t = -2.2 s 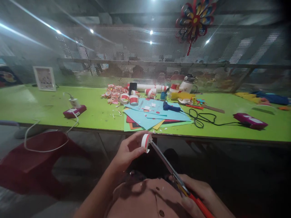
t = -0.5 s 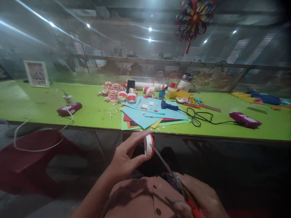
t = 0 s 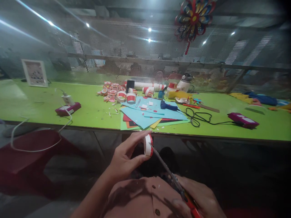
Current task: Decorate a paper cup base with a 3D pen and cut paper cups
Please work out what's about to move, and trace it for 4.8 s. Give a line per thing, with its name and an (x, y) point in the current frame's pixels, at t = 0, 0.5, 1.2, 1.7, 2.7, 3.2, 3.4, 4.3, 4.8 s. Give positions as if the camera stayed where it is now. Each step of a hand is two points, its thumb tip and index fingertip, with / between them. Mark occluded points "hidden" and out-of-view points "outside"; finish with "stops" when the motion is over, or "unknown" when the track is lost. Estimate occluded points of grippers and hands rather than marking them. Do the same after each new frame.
red and white paper cup base: (148, 146) (147, 150) (145, 152) (143, 153) (144, 157) stops
large scissors with red and yellow handles: (179, 186) (186, 188) (197, 193) (196, 195) (191, 198) (194, 196) (194, 196) (192, 192) (191, 191)
left hand: (148, 157)/(149, 134) (148, 160)/(152, 140) (142, 162)/(152, 144) (138, 153)/(152, 147) (139, 153)/(155, 155) (141, 154)/(156, 156) (140, 154)/(155, 157) (143, 150)/(154, 151) (144, 150)/(155, 156)
right hand: (173, 202)/(164, 183) (185, 205)/(173, 200) (196, 208)/(185, 197) unknown

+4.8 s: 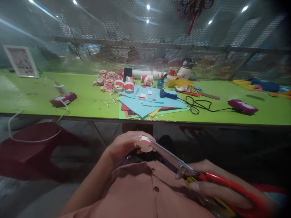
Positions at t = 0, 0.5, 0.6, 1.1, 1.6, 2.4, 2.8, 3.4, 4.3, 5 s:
red and white paper cup base: (145, 144) (145, 144) (145, 144) (145, 143) (144, 137) (146, 136) (148, 136) (148, 136) (146, 134) (148, 132)
large scissors with red and yellow handles: (187, 171) (187, 172) (187, 172) (187, 172) (187, 171) (185, 170) (185, 169) (186, 171) (182, 167) (178, 168)
left hand: (143, 137)/(154, 142) (143, 137)/(154, 141) (143, 137)/(154, 141) (142, 137)/(154, 141) (141, 133)/(151, 132) (144, 138)/(153, 130) (145, 138)/(153, 131) (146, 138)/(155, 131) (147, 142)/(151, 125) (149, 141)/(149, 123)
right hand: (193, 186)/(179, 181) (190, 186)/(178, 183) (191, 185)/(178, 179) (187, 185)/(178, 187) (190, 182)/(178, 182) (183, 177)/(171, 169) (187, 181)/(173, 175) (184, 180)/(177, 184) (179, 178)/(172, 173) (177, 174)/(168, 161)

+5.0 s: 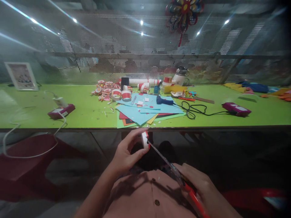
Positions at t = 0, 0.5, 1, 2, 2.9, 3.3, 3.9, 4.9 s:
red and white paper cup base: (145, 140) (146, 141) (144, 146) (147, 153) (149, 156) (149, 158) (150, 161) (151, 162)
large scissors with red and yellow handles: (178, 176) (179, 175) (192, 171) (196, 157) stops
left hand: (147, 150)/(146, 131) (148, 150)/(147, 131) (140, 145)/(149, 136) (141, 146)/(152, 148) (142, 150)/(152, 148) (140, 152)/(152, 149) (141, 153)/(155, 150) (144, 153)/(156, 152)
right hand: (178, 183)/(167, 170) (180, 182)/(169, 168) (191, 179)/(180, 161) (210, 165)/(189, 149) (207, 158)/(189, 149) (206, 156)/(186, 145) (208, 156)/(190, 146) (211, 160)/(191, 147)

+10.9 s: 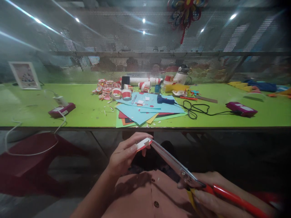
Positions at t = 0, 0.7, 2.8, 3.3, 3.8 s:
left hand: (139, 147)/(151, 138) (138, 147)/(151, 138) (134, 138)/(147, 141) (135, 136)/(148, 141) (137, 138)/(148, 143)
right hand: (193, 198)/(180, 184) (200, 192)/(188, 210) unknown

